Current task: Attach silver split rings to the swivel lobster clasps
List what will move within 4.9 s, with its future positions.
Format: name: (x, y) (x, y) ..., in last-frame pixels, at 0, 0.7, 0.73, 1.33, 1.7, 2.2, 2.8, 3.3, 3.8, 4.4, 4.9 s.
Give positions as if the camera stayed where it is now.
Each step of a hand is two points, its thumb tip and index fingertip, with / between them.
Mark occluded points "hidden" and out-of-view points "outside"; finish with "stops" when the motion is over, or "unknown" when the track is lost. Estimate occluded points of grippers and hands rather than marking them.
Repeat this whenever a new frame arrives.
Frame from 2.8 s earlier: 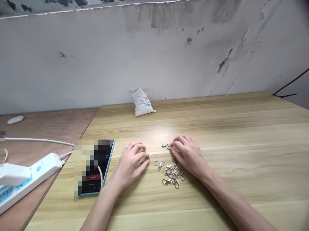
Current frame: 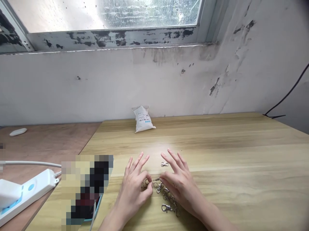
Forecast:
silver split ring: (155, 185) (155, 185) (155, 185) (155, 185) (155, 185) (155, 185) (155, 185) (155, 185) (157, 185) (156, 182) (154, 175)
left hand: (147, 180)/(150, 184) (153, 179)/(155, 181) (153, 179)/(155, 181) (154, 178)/(157, 180) (154, 178)/(155, 179) (153, 181)/(156, 183) (152, 178)/(152, 182) (151, 179)/(153, 179) (156, 184)/(155, 184) (153, 177)/(155, 181) (151, 176)/(154, 179)
right hand: (164, 176)/(163, 180) (160, 183)/(157, 176) (159, 183)/(157, 176) (161, 177)/(157, 178) (159, 179)/(155, 178) (159, 181)/(155, 181) (160, 185)/(157, 190) (165, 175)/(164, 179) (164, 185)/(160, 184) (162, 179)/(162, 184) (162, 180)/(161, 184)

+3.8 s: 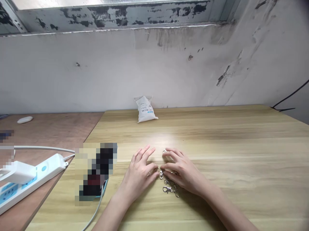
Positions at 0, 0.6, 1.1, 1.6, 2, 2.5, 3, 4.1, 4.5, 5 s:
silver swivel lobster clasp: (161, 173) (160, 168) (160, 169) (160, 166) (161, 164) (161, 164) (161, 165) (161, 164) stops
silver split ring: (158, 171) (157, 167) (156, 162) (154, 162) (157, 163) (157, 163) (159, 165) (158, 164) stops
left hand: (157, 169)/(157, 170) (155, 164)/(157, 167) (153, 163)/(156, 165) (152, 161)/(154, 164) (153, 162)/(155, 165) (153, 163)/(156, 165) (155, 165)/(159, 168) (156, 163)/(156, 161) (153, 163)/(156, 165) (153, 164)/(153, 165)
right hand: (165, 170)/(161, 170) (163, 165)/(163, 169) (163, 166)/(163, 169) (165, 165)/(164, 169) (166, 164)/(165, 167) (166, 164)/(165, 167) (166, 163)/(163, 164) (163, 164)/(158, 165) (165, 162)/(163, 165) (166, 161)/(163, 163)

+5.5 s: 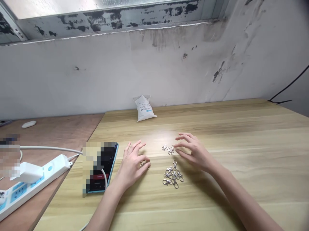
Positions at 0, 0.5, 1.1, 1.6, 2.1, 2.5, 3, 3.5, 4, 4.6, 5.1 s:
silver swivel lobster clasp: (174, 164) (174, 164) (166, 160) (163, 161) (163, 160) (161, 161) stops
silver split ring: hidden hidden (153, 165) (154, 161) (154, 161) (156, 160) (157, 160) (157, 160) (158, 160) (157, 160) (158, 163)
left hand: (148, 162)/(149, 163) (150, 161)/(149, 162) (151, 163)/(151, 161) (153, 162)/(152, 161) (152, 161)/(151, 163) (153, 160)/(154, 162) (155, 161)/(154, 164) (155, 162)/(155, 165) (154, 161)/(154, 164) (154, 161)/(155, 164) (156, 163)/(155, 166)
right hand: (177, 150)/(174, 149) (175, 161)/(174, 164) (171, 158)/(170, 163) (167, 159)/(167, 164) (168, 159)/(166, 163) (166, 160)/(164, 163) stops

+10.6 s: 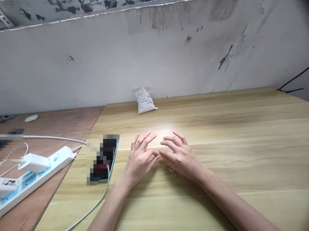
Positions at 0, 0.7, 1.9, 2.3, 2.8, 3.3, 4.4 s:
silver swivel lobster clasp: (160, 152) (160, 151) (162, 153) (161, 153) (161, 150) (160, 150) (172, 143)
left hand: (158, 153)/(156, 157) (156, 152)/(159, 150) (157, 152)/(158, 153) (156, 152)/(156, 155) (156, 151)/(158, 152) (153, 150)/(156, 150) (143, 148)/(144, 147)
right hand: (164, 152)/(161, 154) (164, 152)/(161, 153) (164, 154)/(165, 156) (163, 153)/(163, 156) (163, 152)/(161, 153) (165, 151)/(162, 153) (171, 145)/(166, 142)

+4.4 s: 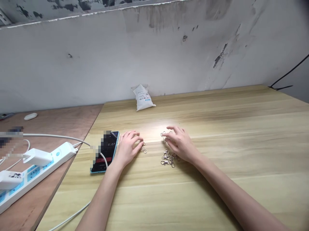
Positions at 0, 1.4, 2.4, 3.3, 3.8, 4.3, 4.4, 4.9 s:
silver split ring: hidden (139, 140) (144, 143) (153, 145) (155, 145) stops
left hand: (142, 142)/(143, 142) (139, 147)/(140, 143) (143, 143)/(144, 144) (151, 144)/(151, 147) (153, 147)/(155, 149) (154, 146)/(157, 147) stops
right hand: (168, 138)/(163, 136) (165, 148)/(166, 152) (163, 147)/(162, 152) (160, 145)/(159, 147) (161, 143)/(159, 142) (158, 145)/(155, 146) (158, 146)/(153, 146) (160, 144)/(155, 146)

